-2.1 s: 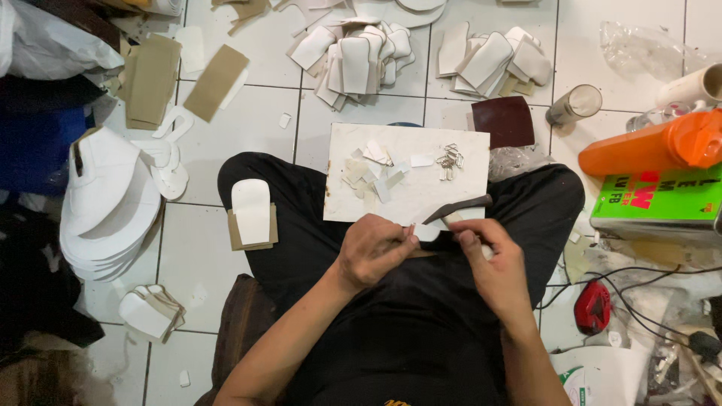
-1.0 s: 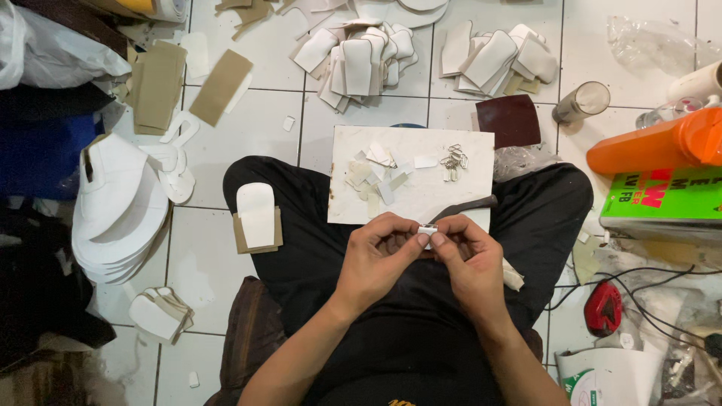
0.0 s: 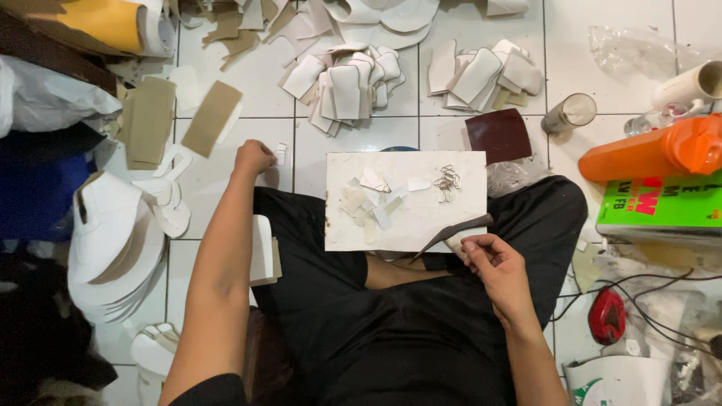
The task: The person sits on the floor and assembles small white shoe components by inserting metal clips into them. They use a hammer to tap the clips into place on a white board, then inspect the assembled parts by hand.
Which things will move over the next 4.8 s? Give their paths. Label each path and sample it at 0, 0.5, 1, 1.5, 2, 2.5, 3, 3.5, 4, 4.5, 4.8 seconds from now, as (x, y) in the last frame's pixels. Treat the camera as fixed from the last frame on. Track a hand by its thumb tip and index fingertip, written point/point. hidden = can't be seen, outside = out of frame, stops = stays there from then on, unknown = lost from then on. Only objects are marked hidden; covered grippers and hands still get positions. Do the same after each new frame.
hammer with pale handle: (458, 241) (458, 241) (458, 241) (458, 241) (458, 241) (458, 241) (458, 241) (458, 241) (490, 248) (450, 228) (460, 232)
small white strip tab: (419, 184) (419, 184) (417, 185) (442, 197) (436, 209) (455, 226) (457, 242) (441, 222) (430, 214) stops
small metal wire clip: hidden hidden (448, 197) (460, 197) (441, 210) (451, 225) hidden hidden hidden hidden hidden
left hand: (272, 158)/(269, 154) (407, 182)/(414, 174) (422, 191)/(417, 185) (442, 204)/(440, 192) (428, 209)/(437, 198) (448, 229)/(454, 218) (444, 237)/(452, 237) (430, 223)/(430, 216) (420, 220)/(418, 206) (423, 223)/(423, 210) (423, 222)/(424, 209)
right hand: (467, 244)/(465, 240) (460, 197)/(464, 192) (445, 199)/(451, 193) (458, 200)/(461, 192) (443, 215)/(442, 207) (451, 229)/(454, 223) (454, 242)/(455, 236) (446, 242)/(465, 208) (487, 251)/(477, 265) (448, 226)/(445, 230) (450, 232)/(448, 236)

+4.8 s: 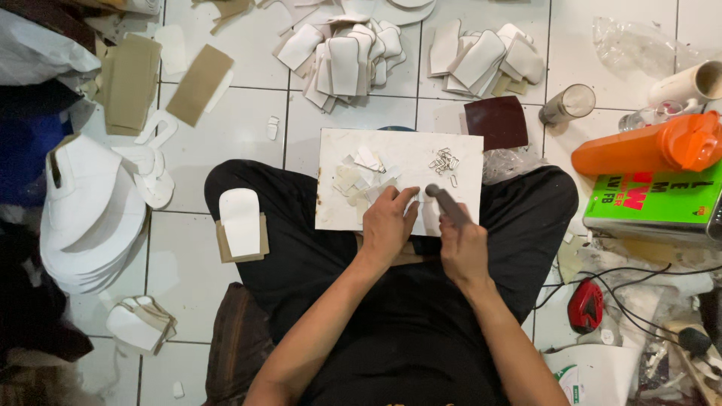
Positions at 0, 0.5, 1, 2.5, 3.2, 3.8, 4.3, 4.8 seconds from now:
hammer with pale handle: (452, 217) (451, 225) (456, 214) (461, 230) stops
small white strip tab: (420, 196) (420, 198) (422, 199) (266, 127) stops
small white strip tab: hidden hidden hidden (377, 171) (421, 206) (447, 228) (453, 232) (458, 240)
small metal wire clip: (453, 180) (453, 180) (453, 180) (452, 179) (454, 225) (462, 226) (463, 232) (464, 240)
left hand: (416, 206)/(417, 193) (416, 207)/(417, 195) (415, 206)/(417, 193) (380, 168)/(383, 150) (423, 208)/(419, 201) (449, 232)/(445, 225) (459, 240)/(456, 232) (463, 240)/(464, 234)
right hand: (443, 216)/(440, 221) (445, 225)/(441, 232) (448, 210)/(441, 221) (447, 183)/(461, 184) (459, 224)/(464, 214) (470, 232)/(475, 216) (460, 238)/(470, 227) (455, 248)/(469, 235)

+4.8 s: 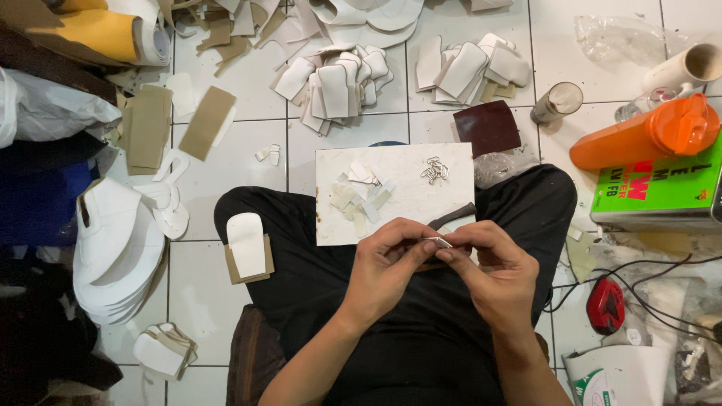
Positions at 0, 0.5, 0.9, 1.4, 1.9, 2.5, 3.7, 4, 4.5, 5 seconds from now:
small white strip tab: (437, 241) (432, 256) (439, 254) (445, 236) (444, 242) (444, 248) (446, 258) (439, 254) (438, 247) (435, 236)
left hand: (440, 241)/(441, 235) (435, 258)/(439, 252) (449, 260)/(443, 234) (443, 249)/(447, 237) (431, 250)/(436, 247) (443, 262)/(431, 253) (434, 265)/(435, 258) (427, 258)/(427, 252) (429, 250)/(431, 246) (432, 241)/(430, 239)
right hand: (435, 250)/(448, 236) (442, 267)/(446, 257) (448, 262)/(452, 258) (438, 246)/(444, 238) (446, 251)/(449, 249) (440, 259)/(451, 260) (441, 265)/(462, 242) (442, 260)/(471, 240) (444, 249)/(450, 234) (441, 239)/(456, 228)

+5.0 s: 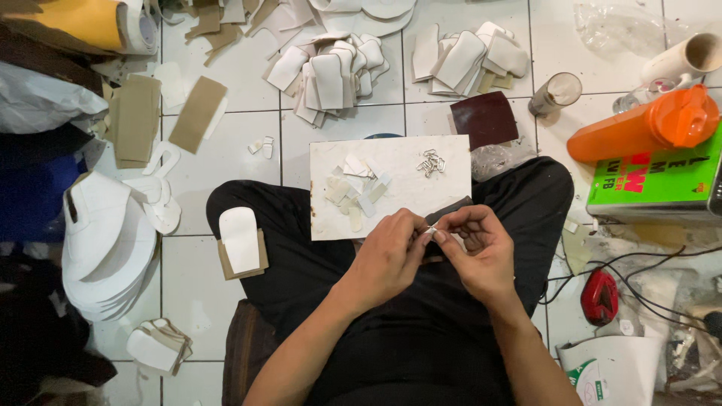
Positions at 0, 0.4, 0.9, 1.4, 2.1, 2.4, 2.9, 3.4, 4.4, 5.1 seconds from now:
hammer with pale handle: (448, 227) (448, 227) (448, 227) (448, 227) (448, 227) (448, 227) (448, 227) (449, 227) (434, 206) (437, 222)
small white strip tab: (431, 230) (430, 228) (424, 226) (424, 216) (414, 196) (412, 194) (413, 198) (414, 202) (408, 198) (409, 200)
left hand: (427, 236)/(425, 234) (426, 233)/(423, 230) (417, 231)/(417, 225) (416, 222)/(411, 219) (408, 195)/(407, 194) (406, 196)/(402, 190) (403, 206)/(412, 200) (397, 210)/(407, 204) stops
right hand: (437, 234)/(452, 222) (433, 233)/(440, 209) (423, 234)/(425, 216) (425, 222)/(434, 195) (418, 201)/(419, 185) (415, 198)/(420, 186) (419, 203)/(436, 179) (445, 242)/(459, 227) (433, 213)/(440, 218) (434, 231)/(443, 238)

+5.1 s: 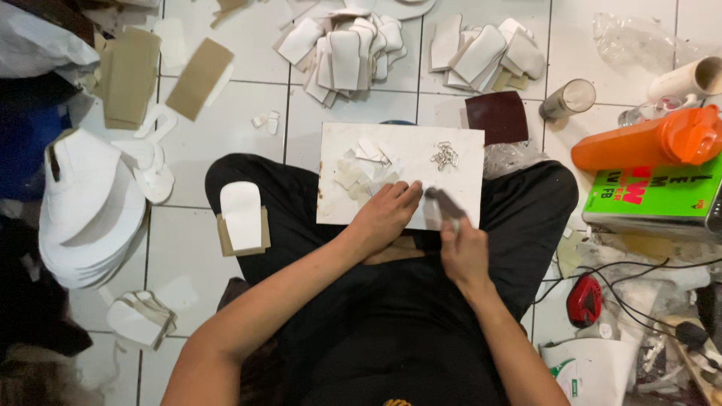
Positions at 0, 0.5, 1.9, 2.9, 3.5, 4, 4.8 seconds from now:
small white strip tab: (424, 191) (424, 190) (427, 190) (417, 192) (447, 233) (437, 224) (305, 149)
left hand: (408, 204)/(419, 193) (407, 204)/(420, 194) (411, 204)/(421, 196) (413, 194)/(419, 190) (419, 225)/(426, 194) (448, 236)/(442, 224) (353, 163)/(360, 159)
right hand: (445, 224)/(452, 232) (447, 217)/(455, 225) (451, 210)/(453, 220) (454, 235)/(473, 227) (457, 227)/(457, 225) (447, 230)/(450, 220) (431, 215)/(433, 199)

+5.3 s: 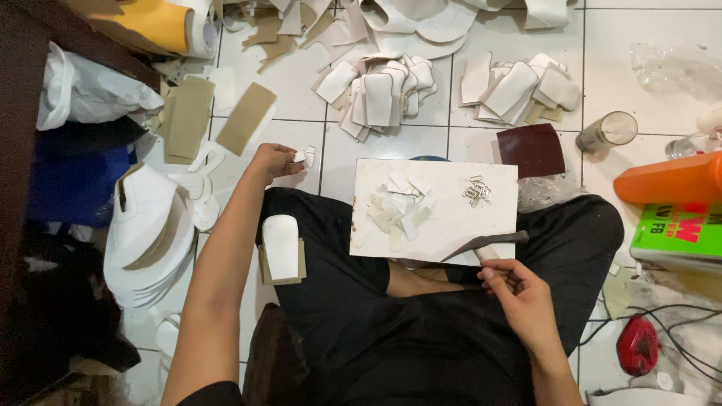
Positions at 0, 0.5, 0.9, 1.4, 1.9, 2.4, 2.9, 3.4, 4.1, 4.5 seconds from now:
small white strip tab: hidden hidden hidden (425, 214) (425, 200) (446, 235) (459, 252) (466, 256) (470, 256) (480, 258)
small metal wire clip: hidden hidden hidden hidden (492, 199) (485, 219) (474, 248) (481, 254) (484, 257) (484, 263)
left hand: (294, 155)/(295, 154) (289, 145)/(288, 143) (423, 220)/(423, 210) (433, 221)/(428, 214) (431, 201)/(436, 198) (451, 238)/(453, 237) (472, 255)/(470, 249) (481, 267)/(481, 251) (485, 267)/(478, 253) (483, 256)/(477, 252)
right hand: (487, 272)/(483, 265) (498, 262)/(497, 253) (492, 232)/(496, 223) (505, 212)/(508, 200) (489, 201)/(496, 195) (484, 228)/(490, 214) (479, 253)/(483, 242) (485, 255)/(484, 245) (490, 254)/(490, 247) (491, 257)/(488, 248)

